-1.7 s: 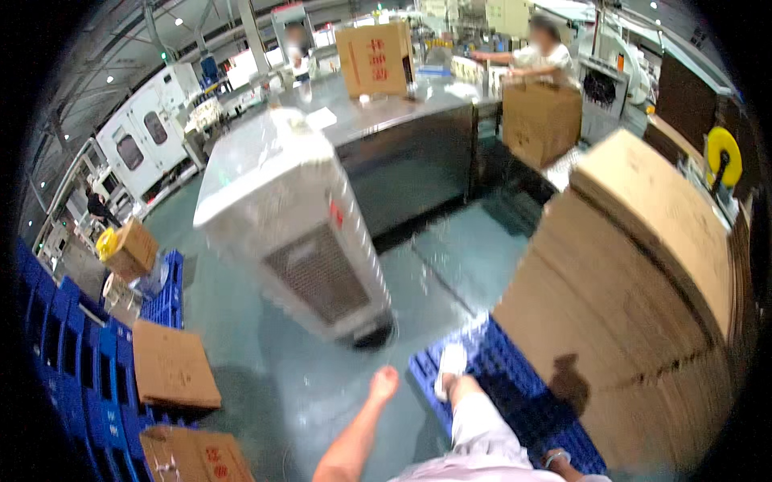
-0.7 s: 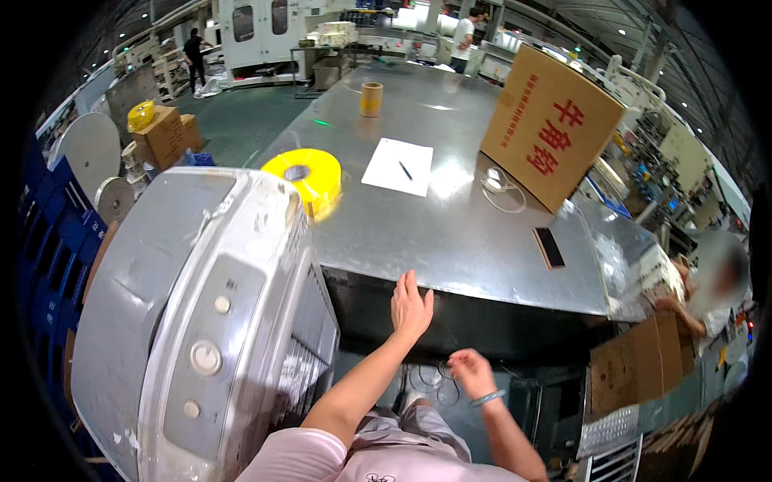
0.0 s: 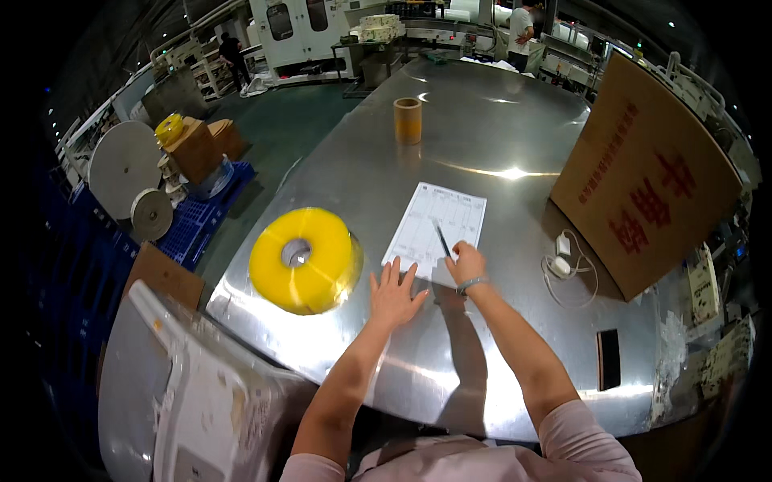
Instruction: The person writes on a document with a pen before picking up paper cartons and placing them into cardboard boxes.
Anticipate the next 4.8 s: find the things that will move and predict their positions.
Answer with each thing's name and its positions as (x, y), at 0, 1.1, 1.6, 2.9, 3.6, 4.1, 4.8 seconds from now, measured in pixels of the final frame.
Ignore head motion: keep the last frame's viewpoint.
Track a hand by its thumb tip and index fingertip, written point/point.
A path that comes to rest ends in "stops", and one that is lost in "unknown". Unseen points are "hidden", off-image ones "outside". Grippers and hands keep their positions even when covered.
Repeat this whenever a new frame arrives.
black pen: (443, 241) (514, 243) (493, 265) (464, 246) stops
white paper form: (435, 231) (494, 278) (461, 257) stops
left hand: (426, 293)/(415, 265) (468, 300)/(457, 303) (466, 283)/(460, 271) (455, 286)/(446, 279) stops
right hand: (450, 258)/(458, 250) (540, 243)/(532, 260) (499, 267)/(492, 270) (446, 247)/(456, 255) stops

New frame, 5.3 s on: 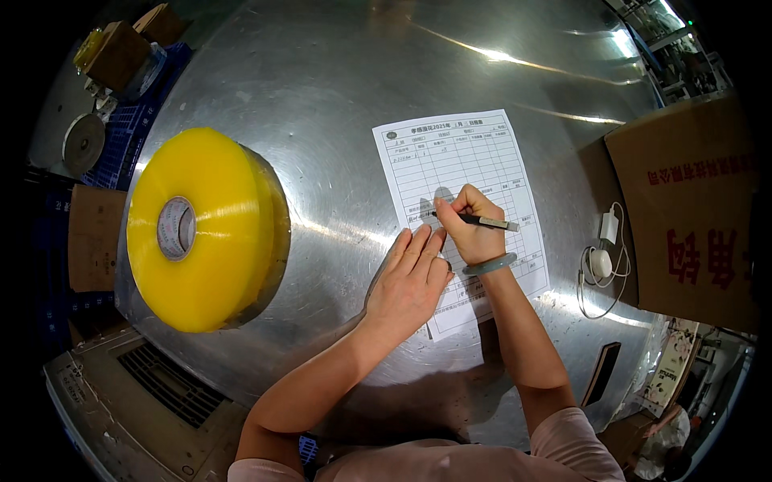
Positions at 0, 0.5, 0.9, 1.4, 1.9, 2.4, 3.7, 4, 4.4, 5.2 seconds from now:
black pen: (479, 221) (514, 228) (515, 307) (522, 341) (502, 250) (404, 152) hidden hidden hidden hidden
white paper form: (458, 213) (458, 213) (458, 213) (458, 213) (487, 210) (428, 194) stops
brown cardboard box: hidden hidden hidden hidden hidden (583, 421) (583, 421) (594, 404) (596, 400) (582, 413)
left hand: (448, 276)/(435, 269) (445, 270)/(434, 265) (465, 325)/(469, 307) (483, 356)/(478, 339) (470, 273)/(475, 256) (370, 166)/(369, 140) (635, 376)/(645, 370) (637, 414)/(648, 402) (638, 400)/(649, 397) (603, 465)/(602, 463)
right hand: (437, 201)/(455, 217) (484, 207)/(484, 216) (511, 279)/(516, 305) (500, 319)/(509, 342) (521, 381)/(509, 381) (482, 470)/(482, 465) outside (597, 465)/(599, 469) (595, 463)/(600, 464) (593, 470)/(589, 470)

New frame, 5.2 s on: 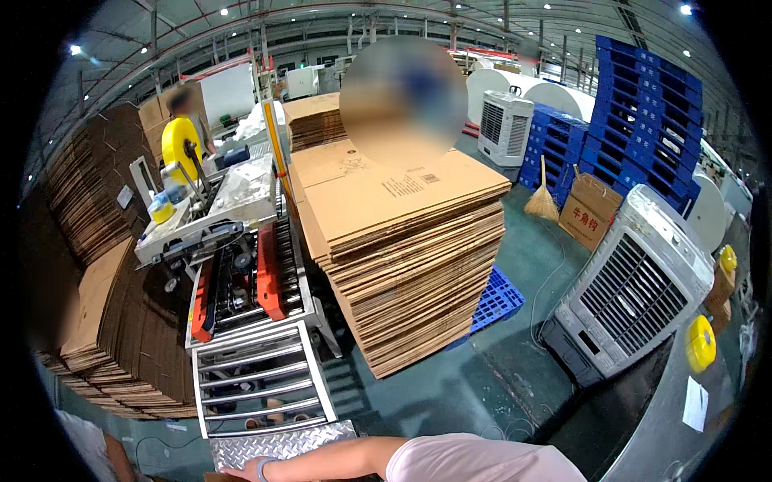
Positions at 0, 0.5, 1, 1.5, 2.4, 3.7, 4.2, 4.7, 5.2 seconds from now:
right hand: (240, 478)/(232, 467) (268, 462)/(226, 455) (273, 458)/(227, 450) (265, 464)/(219, 457) (247, 450)/(207, 442) (260, 463)/(233, 442) (259, 467)/(234, 458) (266, 469)/(239, 458) (254, 455)/(229, 448)

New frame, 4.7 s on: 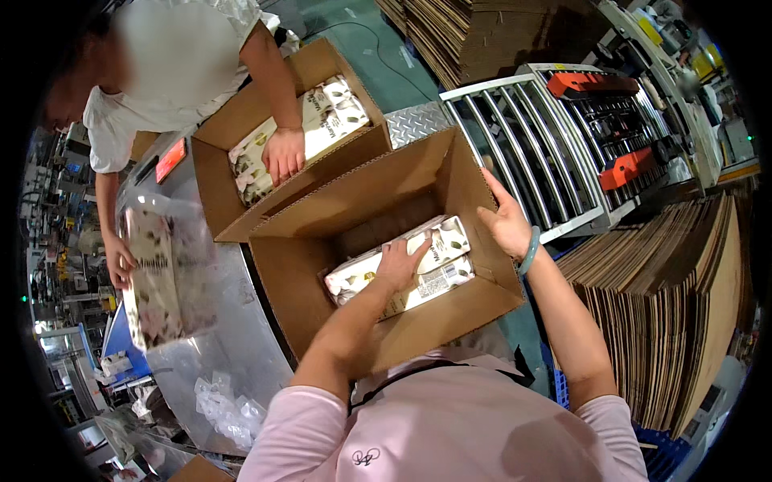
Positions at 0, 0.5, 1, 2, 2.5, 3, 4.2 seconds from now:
brown cardboard box: (386, 255) (373, 244) (367, 265) stops
floral tissue pack: (393, 257) (375, 263) stops
clear plastic hook: hidden hidden (215, 396) (198, 401) (237, 344) (256, 374) hidden
clear plastic hook: hidden hidden hidden hidden (335, 260) (399, 246) hidden
left hand: (412, 274)/(429, 241) (381, 240)/(380, 216) (229, 387)/(218, 391) (195, 414)/(185, 416) (228, 352)/(213, 342) (248, 378)/(236, 369) (213, 381)/(194, 370)
right hand: (479, 213)/(479, 171) (490, 192)/(487, 155) (450, 89)/(412, 77) (313, 292)/(300, 277) (348, 258)/(351, 261) (400, 264)/(403, 251) (445, 256)/(458, 251)

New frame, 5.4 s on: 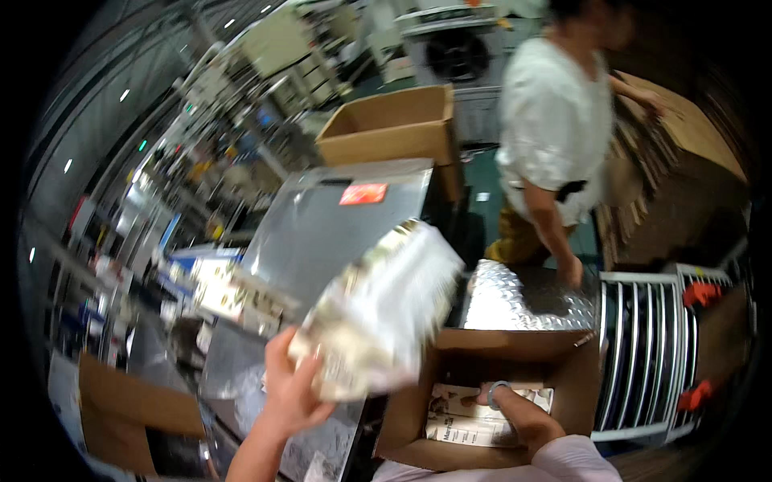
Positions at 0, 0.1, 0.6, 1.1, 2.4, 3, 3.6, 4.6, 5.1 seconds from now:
brown cardboard box: (489, 398) (489, 398) (489, 398) (489, 398) (489, 398) (489, 398) (489, 398) (489, 398) (458, 381)
floral tissue pack: (376, 313) (424, 362) (488, 366) (454, 380) hidden hidden hidden hidden hidden
floral tissue pack: (241, 295) (241, 295) (241, 295) (241, 295) (332, 334) (337, 336) (526, 461) (458, 432) (458, 432)
floral tissue pack: hidden hidden (240, 309) (240, 309) (308, 349) (297, 349) (459, 399) (463, 389) (464, 388)
floral tissue pack: hidden hidden hidden (169, 286) (221, 320) (234, 363) (418, 332) (461, 356) (461, 356)
left hand: (337, 392)/(322, 349) (347, 416)/(323, 374) (488, 377)/(517, 369) (327, 286)/(310, 262) (260, 320)/(254, 318) (245, 362)/(262, 352) (373, 301)/(405, 287) (463, 410)/(481, 379) (446, 396)/(430, 379)
right hand: (463, 403)/(482, 390) (463, 406)/(477, 386) (450, 424)/(462, 401) (454, 413)/(459, 405) (337, 357)/(342, 319) (329, 345)/(331, 339) outside (524, 404)/(539, 383) (494, 424)/(496, 378)

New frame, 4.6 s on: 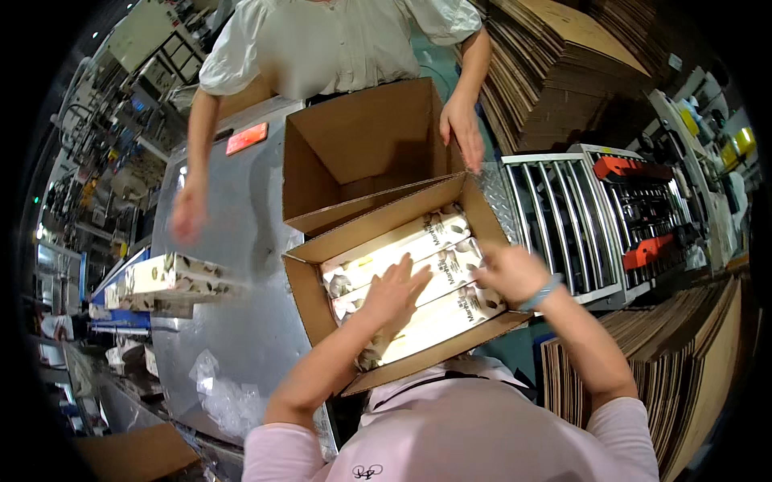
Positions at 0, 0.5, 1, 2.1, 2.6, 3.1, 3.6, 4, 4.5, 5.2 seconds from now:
brown cardboard box: (404, 287) (402, 277) (408, 284) (635, 201) (668, 199) (672, 203) (672, 203) (672, 203) hidden hidden
folding cardboard box: hidden hidden hidden (734, 335) (734, 335) (721, 389) hidden (596, 347) (448, 307) (399, 299)
left hand: (419, 306)/(425, 268) (396, 294)/(374, 285) (365, 324)/(363, 300) (599, 187)/(583, 174) (596, 190)/(588, 196) (485, 245)/(482, 249) (459, 282)/(455, 273) (533, 320)/(497, 246) (385, 257)/(322, 250) (402, 293)/(388, 277)
right hand: (479, 276)/(484, 254) (455, 311)/(439, 266) (485, 239)/(478, 242) (613, 193)/(614, 174) (669, 203)/(670, 199) (710, 344)/(710, 360) (698, 438)/(705, 421) (704, 343)/(689, 323) (607, 273)/(590, 257) (484, 319)/(484, 276)

